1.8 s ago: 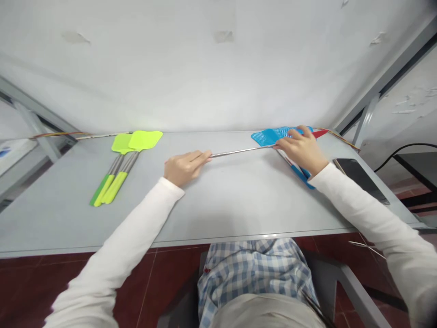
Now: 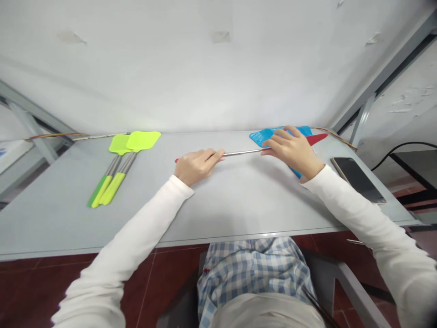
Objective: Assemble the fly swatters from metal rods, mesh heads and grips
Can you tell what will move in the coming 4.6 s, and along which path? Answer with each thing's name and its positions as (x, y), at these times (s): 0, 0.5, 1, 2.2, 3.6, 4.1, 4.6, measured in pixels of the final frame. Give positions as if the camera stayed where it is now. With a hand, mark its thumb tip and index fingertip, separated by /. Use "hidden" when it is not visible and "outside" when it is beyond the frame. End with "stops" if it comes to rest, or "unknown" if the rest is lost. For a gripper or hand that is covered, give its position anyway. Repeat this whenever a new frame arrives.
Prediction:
red fly swatter: (251, 151) (230, 152) (238, 138) (274, 156) (275, 148) stops
yellow fly swatter: (128, 161) (128, 161) (128, 161) (128, 161) (132, 156) (234, 174) (240, 167)
left hand: (221, 157)/(221, 155) (203, 158)/(204, 155) (226, 148)/(225, 149) (282, 169)/(274, 157) (142, 165)/(137, 161) (221, 168)/(216, 162) (229, 165)/(228, 163)
right hand: (263, 151)/(266, 150) (279, 145)/(280, 147) (280, 135)/(276, 128) (295, 155)/(289, 150) (271, 163)/(269, 164) (249, 168)/(244, 162) (248, 166)/(249, 165)

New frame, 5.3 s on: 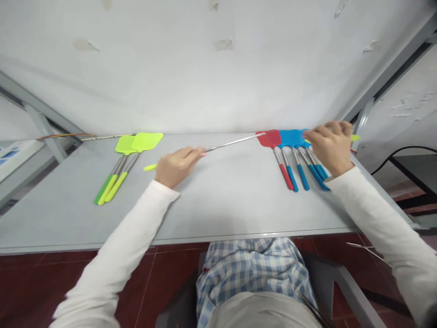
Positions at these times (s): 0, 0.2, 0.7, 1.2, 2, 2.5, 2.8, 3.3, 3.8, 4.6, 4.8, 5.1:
yellow fly swatter: (218, 147) (220, 147) (232, 156) (232, 158) (235, 163) (244, 155) (244, 148) (234, 150) (239, 153) (247, 146) (245, 147) (253, 151)
left hand: (207, 153)/(207, 152) (199, 154)/(199, 153) (205, 160)/(204, 159) (204, 163)/(203, 161) (214, 166)/(214, 163) (230, 160)/(227, 157) (213, 157)/(209, 156) (201, 157)/(200, 154) (221, 160)/(221, 157) (227, 156)/(224, 154) (221, 156)/(219, 154) (225, 157)/(221, 157)
right hand: (303, 136)/(297, 140) (301, 143)/(298, 143) (275, 153)/(269, 141) (275, 155)/(268, 147) (273, 160)/(268, 165) (257, 153)/(254, 156) (277, 145)/(273, 148) (283, 145)/(283, 147) (264, 150)/(265, 154) (273, 145)/(272, 148) (271, 145)/(270, 146) (260, 151)/(263, 153)

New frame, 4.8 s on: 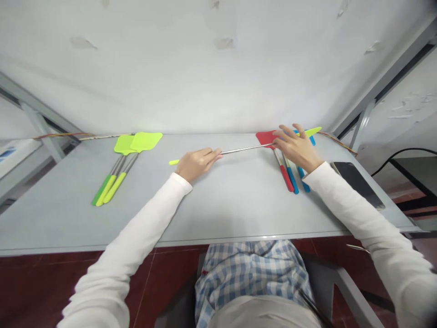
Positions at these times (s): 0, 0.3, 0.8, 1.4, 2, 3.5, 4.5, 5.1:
yellow fly swatter: (246, 149) (254, 153) (245, 147) (249, 148) (235, 154) (230, 162) (271, 158) (271, 159)
yellow fly swatter: (130, 162) (130, 162) (130, 162) (130, 162) (130, 162) (130, 162) (137, 164) (248, 154)
left hand: (222, 158)/(219, 155) (226, 158)/(221, 158) (183, 161)/(182, 159) (218, 157)/(215, 155) (223, 158)/(216, 159) (238, 166)/(232, 167) (148, 159)/(141, 166) (241, 158)/(243, 152)
right hand: (272, 146)/(271, 147) (261, 152)/(264, 154) (290, 140)/(290, 142) (264, 149)/(268, 153) (273, 147)/(274, 153) (263, 166)/(256, 158) (274, 169)/(273, 168) (259, 156)/(252, 152)

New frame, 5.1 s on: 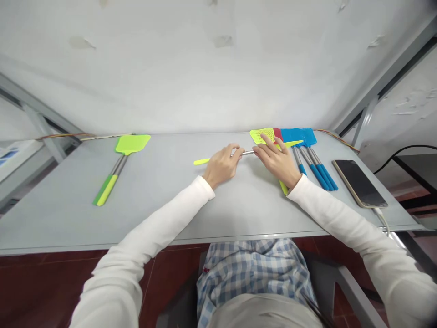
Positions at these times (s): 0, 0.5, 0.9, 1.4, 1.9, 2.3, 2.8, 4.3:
yellow fly swatter: (247, 152) (246, 144) (245, 147) (235, 137) (234, 138) (241, 147) (244, 150) (242, 144)
left hand: (240, 157)/(242, 151) (231, 152)/(227, 153) (228, 153)/(222, 154) (193, 144)/(188, 146) (189, 144)/(185, 147) (226, 152)/(223, 151) (235, 156)/(229, 153) (212, 153)/(207, 150)
right hand: (258, 154)/(251, 151) (273, 144)/(267, 144) (270, 147)/(266, 148) (296, 132)/(292, 135) (298, 133)/(296, 135) (264, 148)/(262, 151) (266, 148)/(264, 150) (274, 141)/(273, 142)

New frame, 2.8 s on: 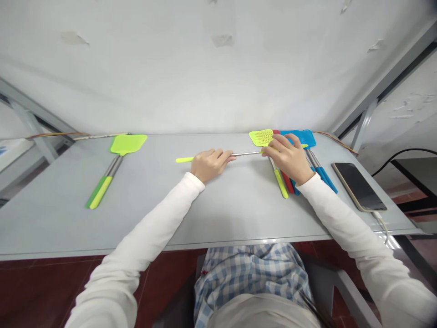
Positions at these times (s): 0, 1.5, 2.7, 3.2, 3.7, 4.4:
yellow fly swatter: (244, 154) (243, 148) (238, 144) (239, 155) (229, 147) (236, 139)
left hand: (235, 158)/(229, 155) (212, 155)/(206, 152) (172, 152)/(168, 154) (221, 157)/(213, 156) (210, 151)/(205, 151) (238, 151)/(238, 150)
right hand: (266, 151)/(264, 152) (275, 144)/(273, 145) (315, 137)/(321, 138) (266, 154)/(268, 159) (290, 136)/(286, 141) (276, 128)/(280, 120)

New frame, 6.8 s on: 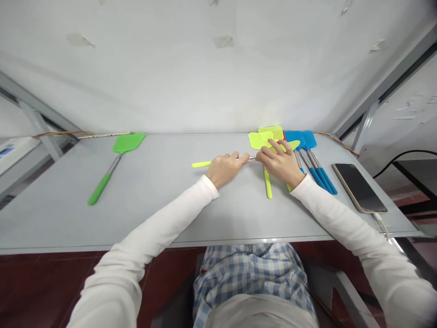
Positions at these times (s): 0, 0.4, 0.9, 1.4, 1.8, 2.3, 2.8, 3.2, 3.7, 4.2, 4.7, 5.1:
yellow fly swatter: (251, 158) (247, 146) (258, 145) (234, 147) (215, 154) (234, 152) (237, 163) (243, 157) (257, 154) (252, 146) (214, 151) (232, 150)
left hand: (251, 161)/(244, 163) (231, 151)/(224, 155) (222, 151)/(216, 154) (179, 154)/(173, 156) (156, 163)/(151, 161) (200, 161)/(197, 160) (239, 167)/(235, 163) (244, 160)/(239, 158) (232, 157)/(230, 155) (186, 163)/(186, 160) (144, 163)/(146, 162) (173, 159)/(171, 157)
right hand: (259, 159)/(256, 161) (279, 143)/(276, 145) (287, 138)/(284, 144) (293, 136)/(292, 136) (301, 142)/(303, 141) (287, 140)/(285, 150) (248, 166)/(250, 162) (252, 159)/(250, 159) (259, 154)/(262, 153) (297, 142)/(299, 147) (315, 144)/(318, 138) (317, 136)/(312, 141)

